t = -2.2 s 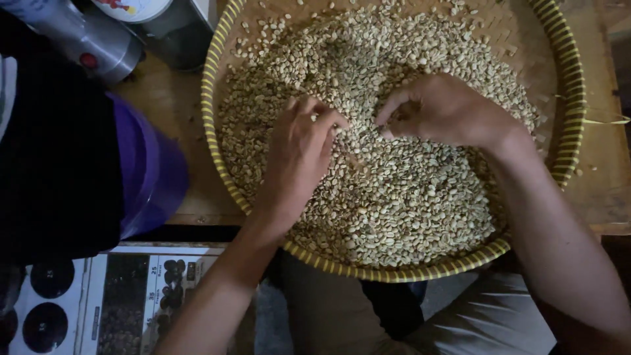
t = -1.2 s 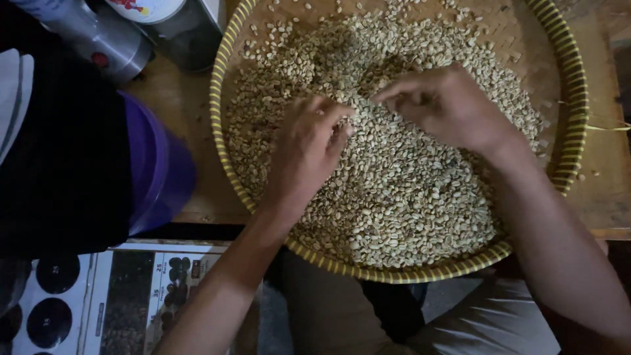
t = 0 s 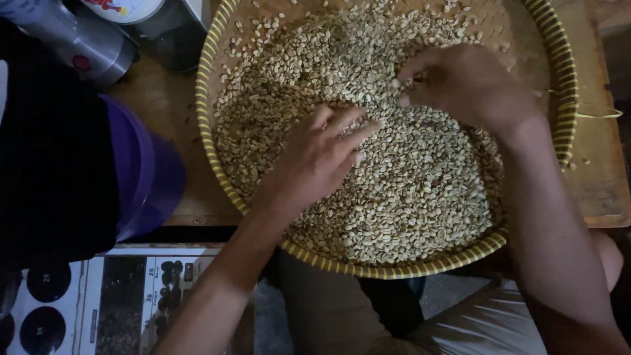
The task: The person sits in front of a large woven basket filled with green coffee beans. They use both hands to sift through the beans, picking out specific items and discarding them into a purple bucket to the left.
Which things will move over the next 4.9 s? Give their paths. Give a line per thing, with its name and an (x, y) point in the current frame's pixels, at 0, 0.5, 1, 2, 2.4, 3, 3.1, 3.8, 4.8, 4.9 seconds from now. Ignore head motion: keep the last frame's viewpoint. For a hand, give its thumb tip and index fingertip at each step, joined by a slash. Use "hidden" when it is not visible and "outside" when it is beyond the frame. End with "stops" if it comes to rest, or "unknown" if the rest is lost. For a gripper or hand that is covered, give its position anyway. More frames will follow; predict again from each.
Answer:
left hand: (357, 153)/(379, 123) (342, 123)/(339, 114) (339, 128)/(340, 121) (335, 139)/(334, 123) (331, 134)/(337, 127) (340, 131)/(340, 125) (338, 130)/(338, 124) (352, 149)/(365, 132) (353, 151)/(365, 144) (354, 152)/(365, 142)
right hand: (399, 102)/(397, 81) (354, 156)/(340, 138) (387, 124)/(378, 121) (353, 146)/(345, 140) (362, 146)/(353, 130) (426, 42)/(436, 56) (432, 43)/(451, 49) (421, 45)/(404, 36) (393, 70)/(423, 87) (395, 67)/(425, 86)

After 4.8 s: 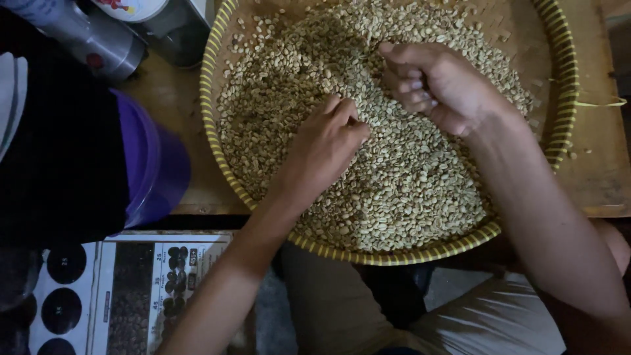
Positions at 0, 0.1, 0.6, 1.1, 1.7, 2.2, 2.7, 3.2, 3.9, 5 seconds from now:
small handful of defective coffee beans: hidden hidden (386, 98) (386, 86) (507, 6) (601, 15) outside hidden hidden hidden
left hand: (351, 141)/(362, 135) (352, 143)/(362, 132) (343, 92)/(334, 88) (324, 83)/(331, 66) (352, 92)/(347, 71) (354, 101)/(355, 81) (363, 106)/(359, 93) (353, 113)/(349, 101) (361, 107)/(354, 101) (339, 105)/(354, 92)
right hand: (385, 59)/(414, 75) (387, 56)/(415, 75) (382, 60)/(353, 76) (387, 43)/(351, 53) outside outside outside outside outside (489, 70)/(459, 53)

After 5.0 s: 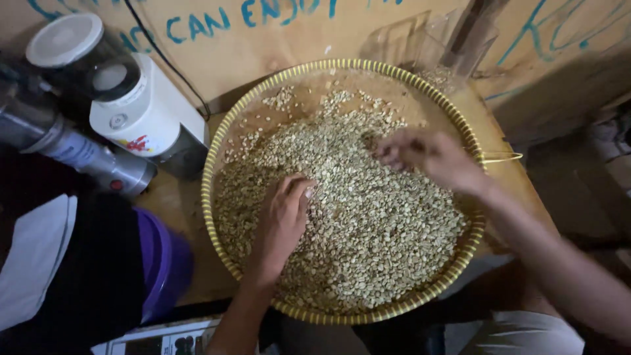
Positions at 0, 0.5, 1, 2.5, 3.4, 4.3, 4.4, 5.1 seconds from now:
left hand: (305, 194)/(315, 183) (298, 184)/(305, 172) (303, 192)/(309, 180) (314, 203)/(314, 196) (297, 198)/(302, 190) (305, 204)/(302, 192) (304, 202)/(301, 193) (338, 230)/(334, 215)
right hand: (400, 159)/(377, 151) (301, 280)/(303, 215) (351, 191)/(340, 189) (356, 212)/(346, 197) (327, 236)/(315, 226) (331, 240)/(320, 231) (329, 241)/(316, 228) (333, 157)/(346, 177)

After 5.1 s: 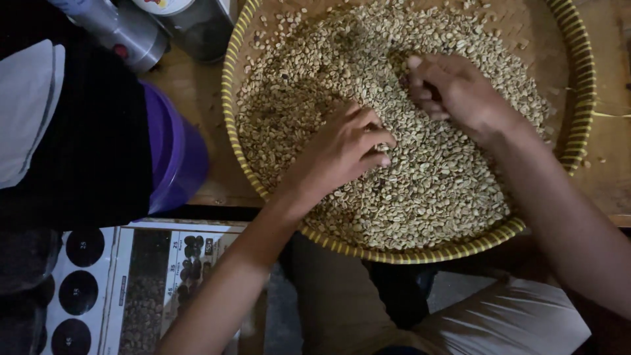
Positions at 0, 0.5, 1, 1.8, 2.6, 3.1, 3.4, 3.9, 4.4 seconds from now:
left hand: (388, 160)/(388, 141) (365, 140)/(375, 134) (359, 121)/(367, 111) (381, 157)/(377, 134) (360, 165)/(364, 161) (371, 133)/(372, 129) (376, 130)/(377, 117) (358, 120)/(361, 111) (376, 163)/(371, 130)
right hand: (412, 61)/(421, 94) (401, 99)/(412, 123) (399, 161)/(381, 162) (412, 103)/(419, 125) (390, 145)/(383, 134) (386, 144)/(374, 140) (385, 129)/(376, 134) (396, 99)/(394, 123) (401, 111)/(397, 104)

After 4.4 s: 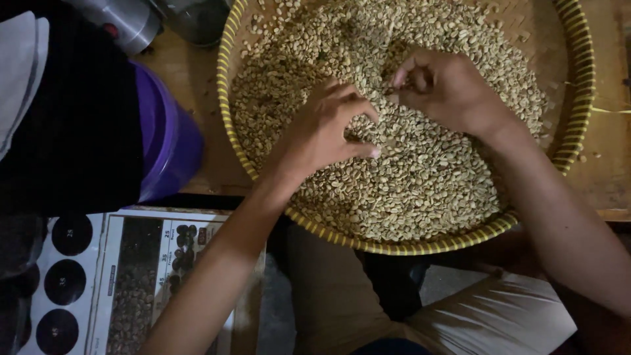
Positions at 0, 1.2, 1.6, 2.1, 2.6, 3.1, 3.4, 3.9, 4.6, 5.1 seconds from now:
left hand: (375, 152)/(371, 118) (363, 131)/(361, 119) (352, 105)/(357, 97) (366, 122)/(368, 114) (366, 126)/(365, 118) (365, 127)/(367, 117) (370, 134)/(373, 120) (382, 188)/(389, 173) (390, 132)/(386, 122) (366, 103)/(370, 89)
right hand: (403, 99)/(398, 91) (400, 108)/(375, 98) (392, 107)/(391, 112) (400, 129)/(391, 125) (397, 155)/(386, 147) (401, 126)/(402, 132) (404, 118)/(403, 124) (401, 116)/(397, 116) (400, 112)/(396, 127) (401, 101)/(384, 110)

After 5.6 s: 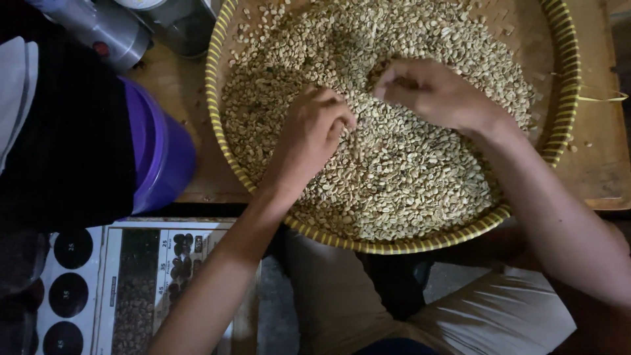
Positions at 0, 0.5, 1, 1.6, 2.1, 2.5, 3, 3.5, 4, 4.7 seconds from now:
left hand: (338, 123)/(350, 121) (331, 114)/(345, 104) (342, 138)/(339, 127) (345, 141)/(344, 125) (343, 126)/(342, 115) (353, 124)/(347, 115) (350, 144)/(345, 136) (350, 147)/(349, 141) (351, 134)/(347, 129) (339, 119)/(340, 109)
right hand: (383, 83)/(380, 97) (368, 132)/(357, 116) (379, 106)/(369, 101) (377, 113)/(368, 103) (372, 118)/(367, 118) (369, 113)/(366, 116) (385, 89)/(391, 114) (379, 97)/(387, 121) (369, 113)/(365, 127) (367, 132)/(363, 122)

